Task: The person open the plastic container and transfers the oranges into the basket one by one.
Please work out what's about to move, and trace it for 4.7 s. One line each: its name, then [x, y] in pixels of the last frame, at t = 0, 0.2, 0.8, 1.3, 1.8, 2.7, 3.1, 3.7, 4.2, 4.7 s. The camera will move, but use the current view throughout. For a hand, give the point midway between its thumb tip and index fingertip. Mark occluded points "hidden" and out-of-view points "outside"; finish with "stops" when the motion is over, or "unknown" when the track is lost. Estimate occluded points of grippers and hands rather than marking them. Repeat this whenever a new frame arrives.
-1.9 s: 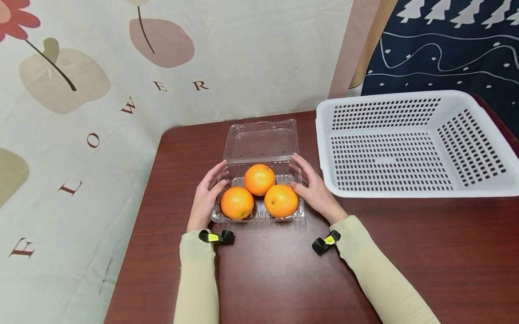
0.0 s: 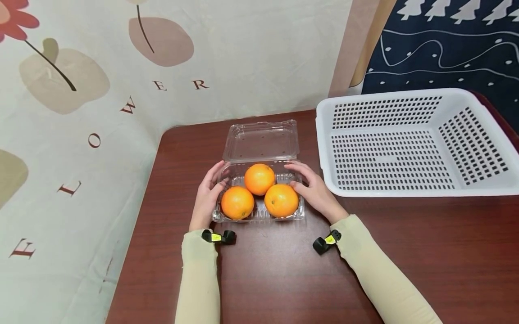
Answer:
right hand: [281, 175] [281, 175] [280, 175] [282, 172] [281, 172] [280, 175] [276, 178] [271, 187] [267, 194] [265, 197]

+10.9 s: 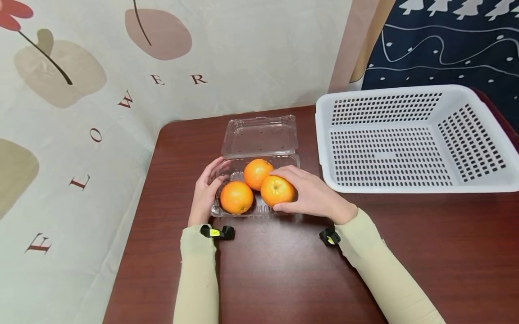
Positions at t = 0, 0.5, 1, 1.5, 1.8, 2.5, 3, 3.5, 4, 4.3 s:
orange: [278, 191] [276, 191] [275, 193] [275, 192] [276, 190] [284, 182] [291, 177] [300, 169] [306, 165] [311, 162]
right hand: [264, 194] [263, 194] [260, 196] [261, 195] [262, 194] [270, 187] [277, 182] [287, 172] [294, 167] [300, 162]

